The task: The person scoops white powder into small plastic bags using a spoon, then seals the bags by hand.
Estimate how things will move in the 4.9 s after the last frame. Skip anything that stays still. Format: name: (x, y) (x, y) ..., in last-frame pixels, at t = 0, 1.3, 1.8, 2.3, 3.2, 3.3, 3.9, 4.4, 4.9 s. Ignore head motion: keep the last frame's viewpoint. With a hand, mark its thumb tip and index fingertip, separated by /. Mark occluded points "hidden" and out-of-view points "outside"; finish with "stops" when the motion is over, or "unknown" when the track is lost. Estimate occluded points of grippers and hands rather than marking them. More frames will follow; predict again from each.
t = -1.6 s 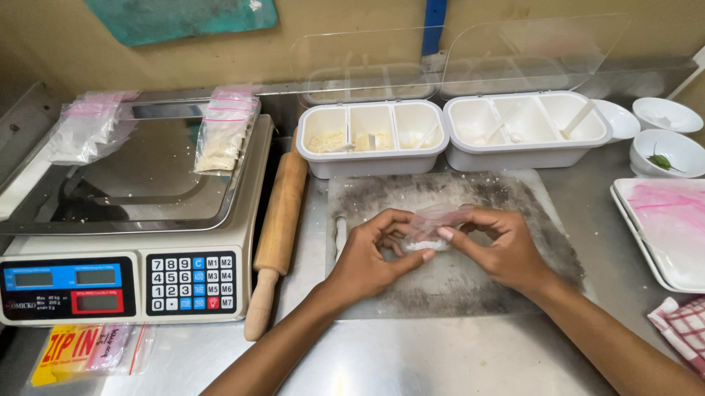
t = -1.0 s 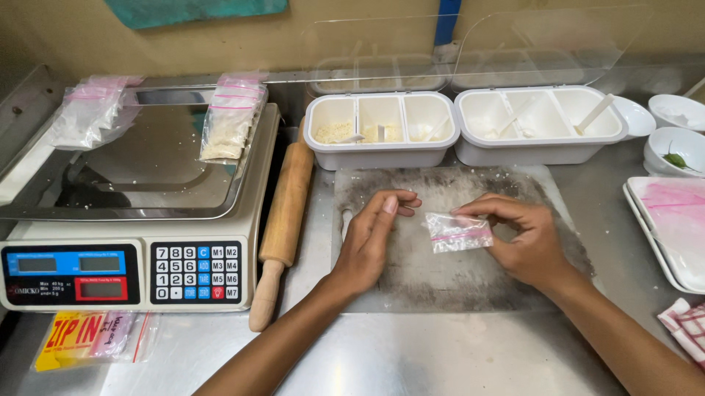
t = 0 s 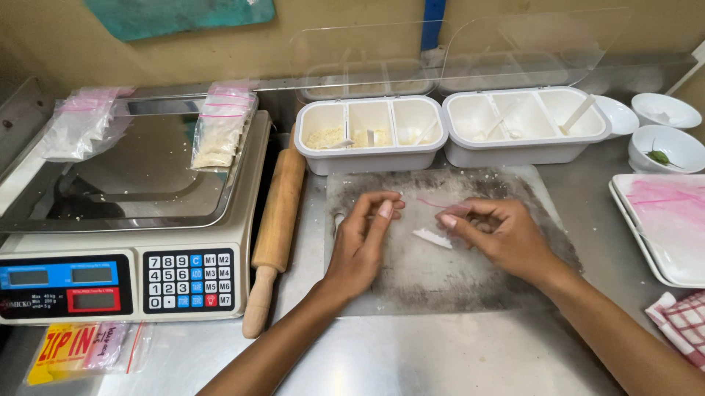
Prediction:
small zip bag of white powder: (438, 222) (435, 251) (437, 259) (439, 261) (437, 255) (437, 255) (431, 244) (428, 239) (408, 245)
left hand: (385, 206)/(399, 199) (419, 231)/(424, 226) (430, 244)/(432, 234) (429, 242)/(431, 236) (421, 236)/(424, 233) (422, 237)/(424, 233) (411, 226)/(413, 222) (402, 219)/(407, 218) (429, 241)/(427, 225)
right hand: (446, 222)/(439, 218) (434, 236)/(431, 222) (433, 239)/(433, 236) (431, 243)/(434, 238) (435, 237)/(439, 233) (436, 236)/(440, 233) (447, 228)/(451, 224) (454, 219)/(456, 220) (434, 238)/(434, 234)

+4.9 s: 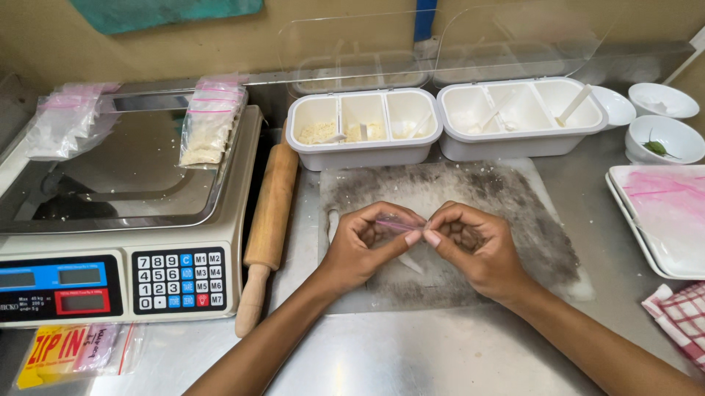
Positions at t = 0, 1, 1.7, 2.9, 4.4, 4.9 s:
small zip bag of white powder: (401, 241) (400, 251) (408, 246) (423, 234) (438, 247) (428, 247)
left hand: (421, 237)/(420, 220) (419, 245)/(417, 239) (412, 241)/(409, 236) (405, 227)/(400, 228) (425, 239)/(428, 233) (411, 230)/(412, 230)
right hand: (427, 233)/(427, 229) (426, 241)/(425, 239) (434, 233)/(436, 236) (449, 220)/(449, 225) (432, 237)/(435, 239) (436, 234)/(439, 235)

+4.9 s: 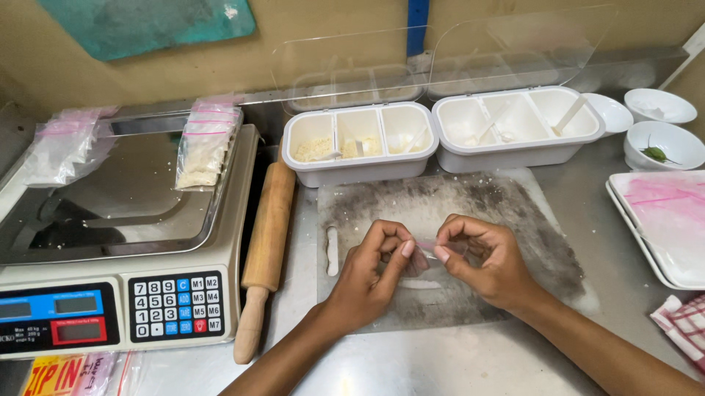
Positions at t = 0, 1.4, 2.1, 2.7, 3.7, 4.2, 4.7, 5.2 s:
small zip bag of white powder: (428, 264) (393, 271) (396, 275) (407, 269) (421, 259) (425, 253) (429, 257) (441, 278)
left hand: (411, 248)/(412, 248) (417, 261)/(414, 260) (417, 269)/(414, 266) (413, 261)/(409, 260) (409, 256)/(406, 254) (402, 245)/(404, 244) (409, 247)/(410, 245) (420, 263)/(419, 261)
right hand: (436, 250)/(439, 251) (429, 261)/(425, 264) (432, 266)/(431, 269) (438, 256)/(439, 261) (451, 238)/(451, 242) (456, 231)/(455, 237) (464, 233)/(457, 235) (426, 263)/(430, 263)

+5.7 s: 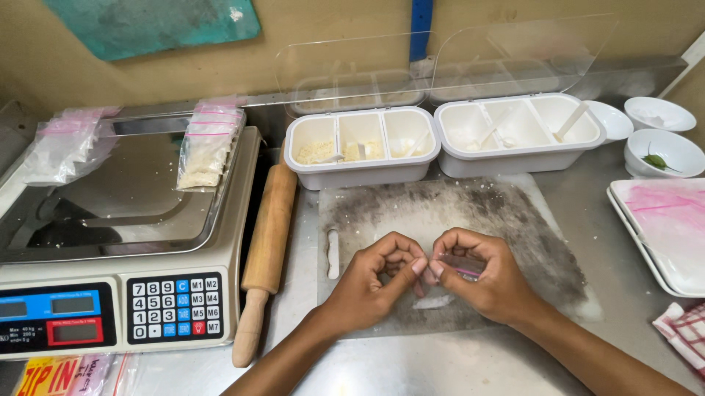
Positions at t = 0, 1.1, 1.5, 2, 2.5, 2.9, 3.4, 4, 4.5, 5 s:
small zip bag of white powder: (443, 283) (425, 263) (422, 255) (411, 275) (411, 279) (413, 267) (422, 254) (428, 250) (433, 267) (441, 277)
left hand: (424, 266)/(426, 266) (408, 246)/(410, 246) (399, 235)/(402, 235) (425, 266)/(423, 256) (422, 265)/(420, 263) (413, 255)/(411, 257) (411, 250)/(409, 245) (408, 247)/(406, 243) (417, 251)/(418, 243) (423, 265)/(424, 263)
right hand: (430, 266)/(436, 267) (444, 253)/(448, 256) (447, 249)/(449, 249) (433, 259)/(430, 254) (432, 262)/(429, 262) (441, 251)/(440, 253) (449, 239)/(449, 240) (457, 231)/(457, 232) (431, 258)/(434, 244) (432, 264)/(435, 265)

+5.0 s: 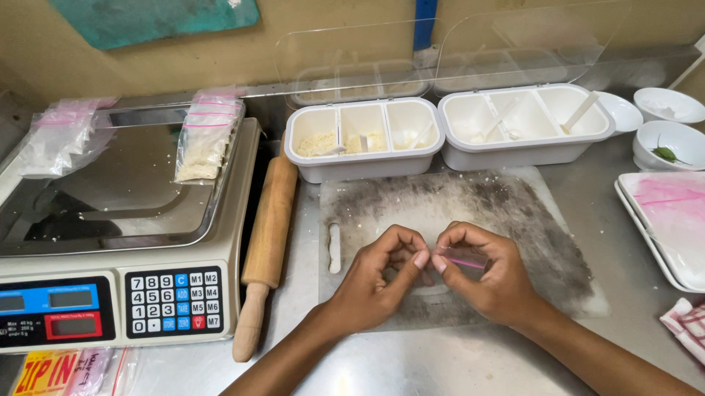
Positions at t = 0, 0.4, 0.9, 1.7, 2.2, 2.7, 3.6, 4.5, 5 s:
small zip bag of white powder: (445, 272) (430, 263) (421, 252) (403, 272) (431, 264) (439, 257) (426, 250) (430, 244) (435, 247)
left hand: (426, 260)/(427, 257) (416, 248)/(414, 246) (399, 234)/(399, 233) (423, 259)/(422, 260) (421, 260)/(418, 253) (416, 256)/(414, 251) (405, 234)/(408, 227) (438, 275)/(432, 236) (445, 285)/(439, 244)
right hand: (435, 259)/(438, 259) (441, 251)/(444, 252) (449, 241)/(452, 244) (433, 260)/(433, 263) (451, 242)/(453, 246) (459, 230)/(462, 236) (426, 264)/(417, 245) (447, 240)/(438, 238) (445, 237)/(439, 237)

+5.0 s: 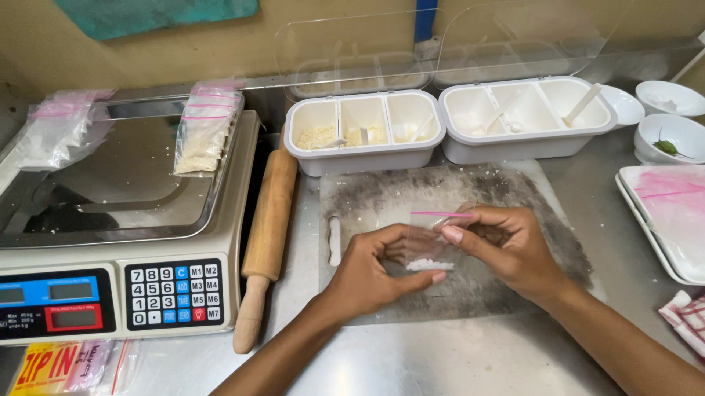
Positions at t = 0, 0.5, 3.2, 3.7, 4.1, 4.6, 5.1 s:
small zip bag of white powder: (436, 239) (441, 254) outside outside hidden hidden hidden
left hand: (446, 278)/(439, 238) (417, 233)/(419, 224) outside outside (404, 200)/(398, 195) (670, 180)/(661, 165) outside
right hand: (445, 230)/(440, 230) (437, 246)/(426, 224) (258, 150)/(241, 176) (367, 141)/(368, 130) (374, 204)/(367, 200) (407, 189)/(408, 197) (436, 195)/(431, 200)

